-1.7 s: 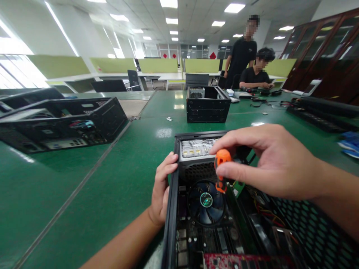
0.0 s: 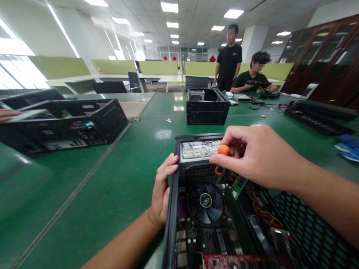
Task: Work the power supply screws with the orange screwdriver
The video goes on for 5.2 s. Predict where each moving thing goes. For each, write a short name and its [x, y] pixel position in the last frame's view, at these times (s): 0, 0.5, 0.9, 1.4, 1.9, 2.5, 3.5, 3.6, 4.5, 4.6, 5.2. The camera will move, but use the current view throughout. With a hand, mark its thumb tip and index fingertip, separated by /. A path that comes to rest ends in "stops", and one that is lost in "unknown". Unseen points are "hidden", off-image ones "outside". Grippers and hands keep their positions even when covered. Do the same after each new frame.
orange and black screwdriver: [222, 158] [220, 156] [210, 153] [197, 165] [197, 165] [195, 165] [200, 162] [201, 166] [197, 188] [196, 191] [207, 187]
right hand: [211, 159]/[223, 160] [219, 151]/[206, 150] [211, 153]/[204, 148] [202, 162]/[185, 161] [198, 166]/[190, 164] [198, 164]/[184, 160] [202, 160]/[182, 155] [204, 160]/[182, 156] [199, 183]/[175, 187] [196, 188]/[175, 188] [211, 181]/[189, 186]

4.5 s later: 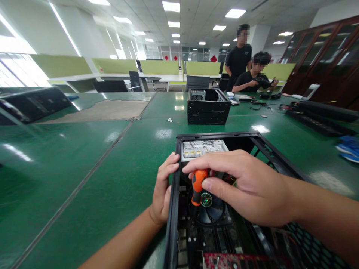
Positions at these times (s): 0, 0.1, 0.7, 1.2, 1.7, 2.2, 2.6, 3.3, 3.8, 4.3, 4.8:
orange and black screwdriver: [198, 187] [197, 189] [208, 185] [224, 182] [227, 184] [228, 186] [228, 186] [230, 187] [226, 149] [222, 156] [224, 154]
right hand: [201, 182]/[176, 186] [197, 187]/[177, 187] [212, 180]/[190, 184] [225, 178]/[211, 183] [227, 181]/[216, 187] [227, 187]/[220, 191] [227, 186]/[222, 191] [225, 195]/[227, 191] [225, 148]/[212, 147] [221, 150]/[209, 151] [222, 149]/[209, 149]

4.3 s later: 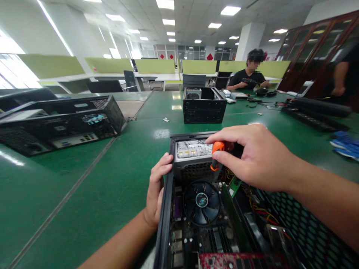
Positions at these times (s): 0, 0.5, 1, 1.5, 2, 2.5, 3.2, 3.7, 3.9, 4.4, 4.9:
orange and black screwdriver: [216, 155] [218, 154] [215, 155] [214, 153] [214, 152] [190, 160] [192, 163] [191, 163] [193, 163] [191, 165] [191, 167]
right hand: [215, 150]/[202, 151] [215, 149]/[203, 149] [210, 153]/[206, 158] [211, 150]/[201, 151] [212, 148]/[202, 142] [192, 159]/[173, 152] [188, 161]/[175, 157] [189, 164]/[182, 161] [190, 164]/[187, 162] [190, 166]/[176, 159] [191, 169]/[176, 161]

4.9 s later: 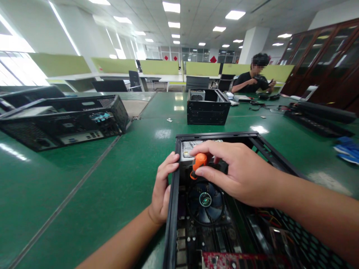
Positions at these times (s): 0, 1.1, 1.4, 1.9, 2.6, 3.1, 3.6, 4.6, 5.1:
orange and black screwdriver: [197, 165] [197, 194] [196, 189] [223, 176] [223, 179] [223, 178] [226, 178] [234, 182] [222, 162]
right hand: [198, 167]/[183, 159] [195, 195]/[172, 194] [200, 184]/[169, 182] [221, 171]/[201, 174] [224, 175]/[205, 184] [225, 175]/[207, 182] [229, 176]/[213, 183] [222, 185]/[234, 188] [223, 161]/[211, 159]

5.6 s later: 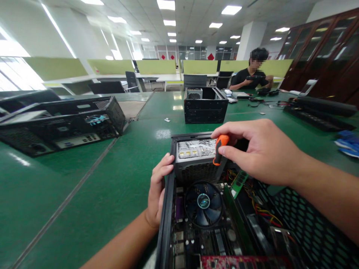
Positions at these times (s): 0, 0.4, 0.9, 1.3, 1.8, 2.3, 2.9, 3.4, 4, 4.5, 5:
orange and black screwdriver: [220, 149] [219, 153] [218, 154] [217, 152] [217, 152] [186, 146] [196, 158] [193, 159] [192, 162] [190, 159] [181, 194]
left hand: [168, 187]/[169, 170] [168, 187]/[168, 170] [169, 185]/[168, 170] [169, 187]/[169, 170] [170, 188]/[170, 170] [166, 195]/[172, 172] [168, 192]/[172, 170] [168, 195]/[172, 172] [169, 193]/[172, 171] [171, 191]/[171, 171] [175, 194]/[171, 172]
right hand: [221, 149]/[206, 145] [223, 152]/[208, 151] [215, 152]/[207, 154] [220, 146]/[201, 142] [217, 147]/[204, 147] [187, 137]/[173, 148] [196, 149]/[180, 143] [196, 152]/[178, 152] [194, 154]/[176, 157] [196, 154]/[177, 144] [186, 183]/[160, 202]

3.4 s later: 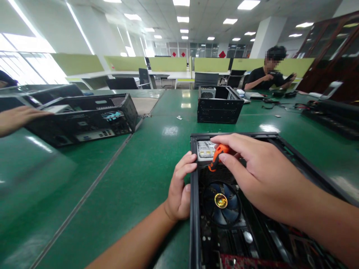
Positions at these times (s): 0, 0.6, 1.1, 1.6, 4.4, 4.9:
orange and black screwdriver: [218, 157] [218, 160] [215, 157] [215, 189] hidden hidden
right hand: [222, 150]/[202, 149] [221, 152]/[201, 154] [222, 152]/[201, 142] [220, 179]/[195, 194] unknown

